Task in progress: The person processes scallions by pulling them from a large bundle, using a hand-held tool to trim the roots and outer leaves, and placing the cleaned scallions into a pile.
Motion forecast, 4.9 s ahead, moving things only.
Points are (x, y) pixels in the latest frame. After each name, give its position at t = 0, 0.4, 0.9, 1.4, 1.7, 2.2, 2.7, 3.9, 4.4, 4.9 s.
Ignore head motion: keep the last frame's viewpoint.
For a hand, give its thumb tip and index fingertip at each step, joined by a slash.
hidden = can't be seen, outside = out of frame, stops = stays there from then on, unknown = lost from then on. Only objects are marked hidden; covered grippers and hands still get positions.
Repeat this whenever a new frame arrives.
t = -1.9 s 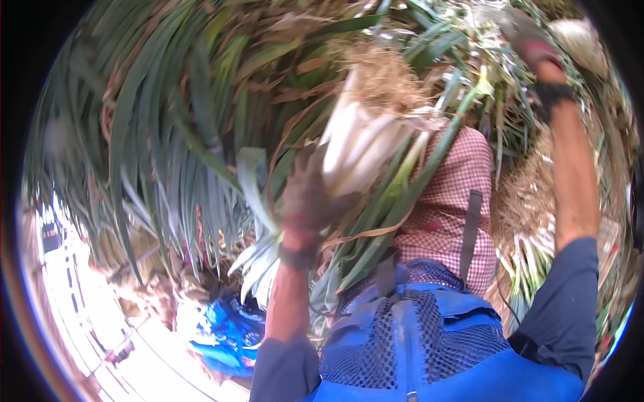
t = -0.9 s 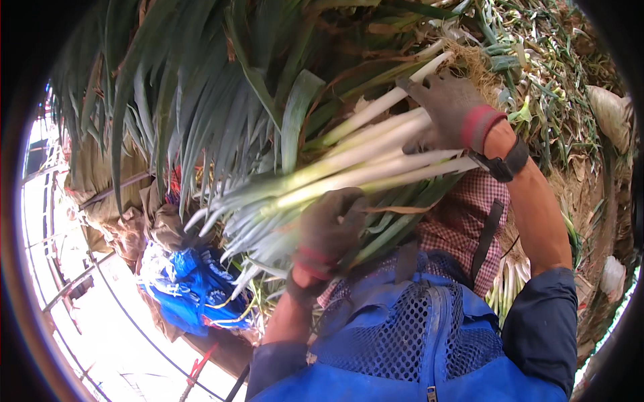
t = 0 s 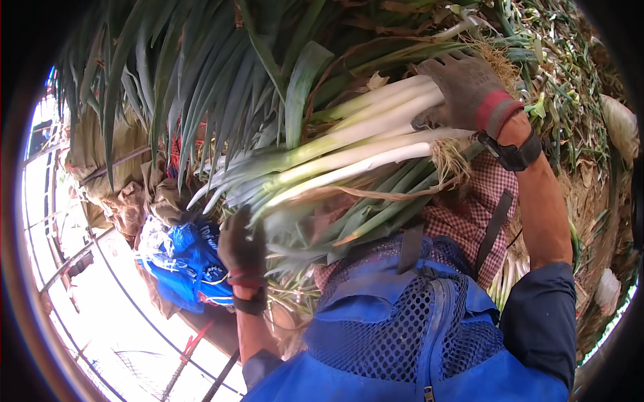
large bunch of scallions: (342, 143) (348, 143) (342, 144) (341, 145) (340, 143) (336, 146) (367, 128) (358, 147) (348, 142) (336, 149)
left hand: (263, 221)/(254, 210) (340, 191)/(332, 182) (134, 224)/(146, 221) (323, 200)/(317, 190) (215, 223)/(219, 227) (231, 221)/(217, 209) (391, 163)/(368, 108) (443, 172)/(464, 176) (404, 153)/(453, 145) (393, 155)/(444, 140)
right hand: (418, 113)/(426, 66) (417, 118)/(426, 67) (418, 115)/(425, 68) (420, 117)/(425, 67) (419, 119)/(424, 70) (418, 120)/(423, 72) (439, 119)/(434, 86) (456, 164)/(442, 95) (448, 165)/(444, 105) (443, 169)/(443, 116)

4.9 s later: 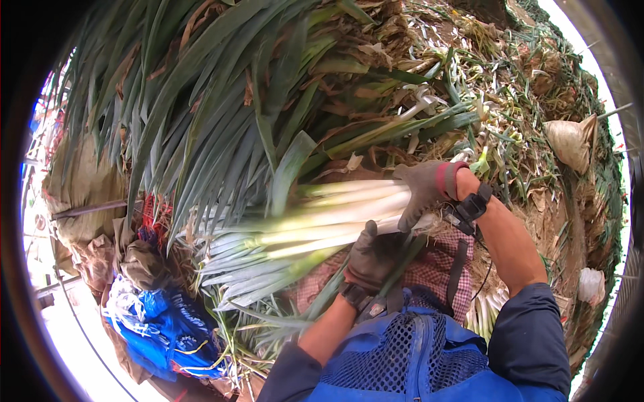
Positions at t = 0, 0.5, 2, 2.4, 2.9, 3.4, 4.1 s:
large bunch of scallions: (317, 221) outside (470, 197) (467, 190) (460, 184) (467, 186) (473, 193)
left hand: (367, 222)/(405, 206) (302, 334)/(432, 227) (449, 249)/(447, 244) (450, 252)/(446, 251) (440, 250)/(440, 244) (450, 241)/(448, 245) (447, 243)/(445, 230)
right hand: (407, 228)/(402, 186) (460, 222)/(445, 149) (467, 265)/(471, 267) (474, 174)/(478, 178) (580, 136)/(574, 137) (506, 198)/(506, 205) (458, 216)/(459, 221)

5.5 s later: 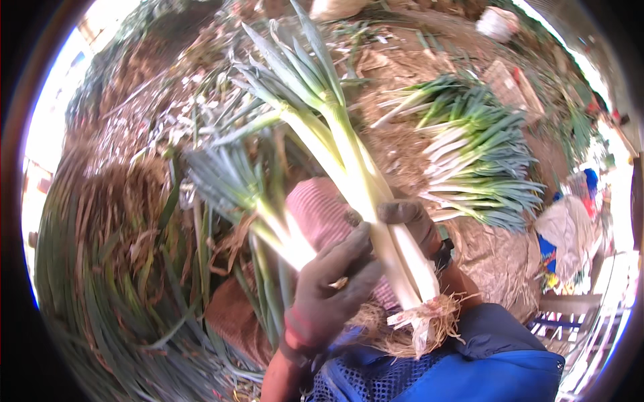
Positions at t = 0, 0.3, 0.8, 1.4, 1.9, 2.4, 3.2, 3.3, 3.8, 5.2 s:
large bunch of scallions: (347, 166) (474, 139) (521, 158) (482, 198) (464, 215) (464, 215) hidden hidden hidden hidden
small bunch of scallions: (272, 223) (274, 216) (266, 229) (260, 234) (272, 229) (273, 226) (263, 227) (261, 227) (267, 218) (509, 175)
left hand: (372, 269)/(365, 228) (331, 243)/(330, 229) (274, 267)/(276, 260) (271, 273)/(276, 266) (281, 258)/(281, 253) (309, 245)/(304, 237) (314, 248)/(305, 243) (311, 250)/(306, 243) (321, 240)/(300, 238) (345, 250)/(348, 243)
right hand: (378, 211)/(352, 203) (473, 182)/(451, 163) (517, 155)/(512, 153) (466, 190)/(461, 193) (329, 193)/(328, 188) (268, 222)/(268, 206) (227, 72)/(228, 72) (237, 77)/(236, 76) (267, 240)/(280, 213) (517, 156)/(515, 146)

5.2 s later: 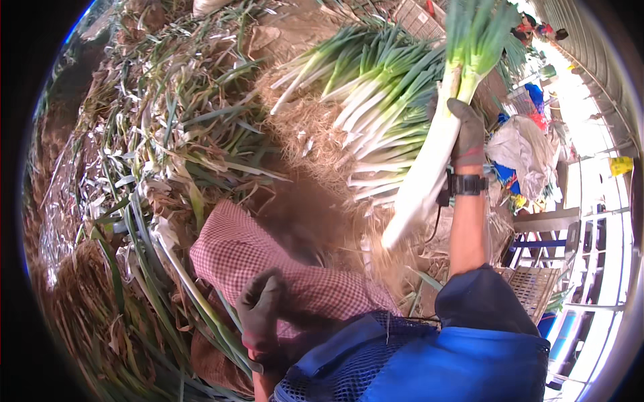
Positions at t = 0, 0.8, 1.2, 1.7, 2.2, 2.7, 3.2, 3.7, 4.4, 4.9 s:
small bunch of scallions: (443, 131) (397, 142) (397, 142) hidden hidden hidden hidden hidden hidden hidden
single scallion: (196, 293) (196, 293) (196, 293) (211, 304) (218, 311) (210, 336) (191, 371) (173, 353) (213, 385) (220, 392)
single scallion: (155, 300) (155, 300) (155, 300) (155, 300) (158, 298) (170, 305) (132, 370) (172, 345) hidden hidden
left hand: (273, 280)/(275, 270) (248, 283)/(253, 273) (199, 287)/(191, 285) (222, 302)/(217, 297) (160, 305)/(155, 306) (178, 308)/(173, 310) (131, 363)/(127, 355) (197, 344)/(181, 346) (244, 389)/(222, 381) (253, 395)/(232, 384)
right hand: (447, 103)/(443, 90) (356, 195)/(358, 200) (266, 182)/(264, 182) (186, 282)/(197, 275) (193, 241)/(197, 252) (182, 286)/(183, 288) (138, 321)/(144, 330) (155, 355)/(148, 326) (133, 199)/(137, 187) (151, 302)/(152, 291)

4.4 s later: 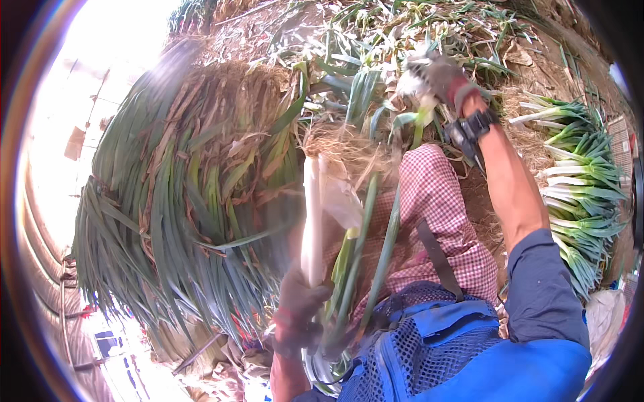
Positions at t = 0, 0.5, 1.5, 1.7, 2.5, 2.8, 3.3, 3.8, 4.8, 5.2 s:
single scallion: (314, 256) (313, 267) (294, 271) (306, 272) (315, 274) (315, 274) (309, 279) (290, 287) (294, 274) (290, 282)
left hand: (332, 283)/(318, 260) (337, 294)/(326, 271) (329, 299)/(318, 287) (337, 300)/(325, 288) (345, 303)/(331, 287) (346, 304)/(333, 290) (340, 306)/(332, 297) (328, 312)/(318, 295) (335, 302)/(324, 284) (336, 305)/(322, 290)
right hand: (409, 74)/(410, 70) (335, 149)/(342, 144) (359, 159)/(347, 151) (358, 179)/(334, 174) outside (373, 128)/(351, 124) (361, 74)/(362, 69) (372, 24)/(369, 20) (342, 174)/(349, 155) (344, 53)/(344, 46)

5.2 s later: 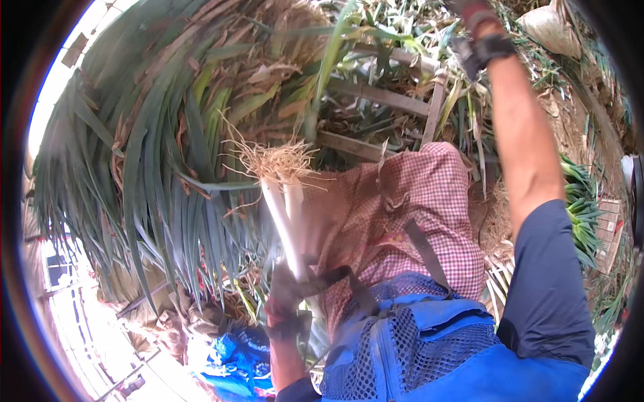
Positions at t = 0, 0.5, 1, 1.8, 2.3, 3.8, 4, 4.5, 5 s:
single scallion: (292, 251) (430, 250) (602, 225) (542, 276) (537, 283) (537, 283) (537, 283) (537, 283) hidden
hand tool with yellow hose: hidden hidden hidden hidden hidden (186, 97) (189, 123) (403, 207) (348, 218)
left hand: (328, 284)/(312, 263) (391, 249)/(376, 229) (438, 225)/(446, 186) (307, 203)/(306, 193) (320, 215)/(319, 205) (198, 74)/(208, 65) (196, 82)/(203, 75) (438, 201)/(431, 194) (417, 245)/(422, 232)
right hand: (419, 28)/(421, 21) (388, 230)/(379, 214) (560, 203)/(562, 196) (512, 253)/(511, 253) (434, 261)/(433, 263) (486, 247)/(486, 253) (500, 217)/(499, 216) (486, 210)/(497, 181) (410, 233)/(418, 221)

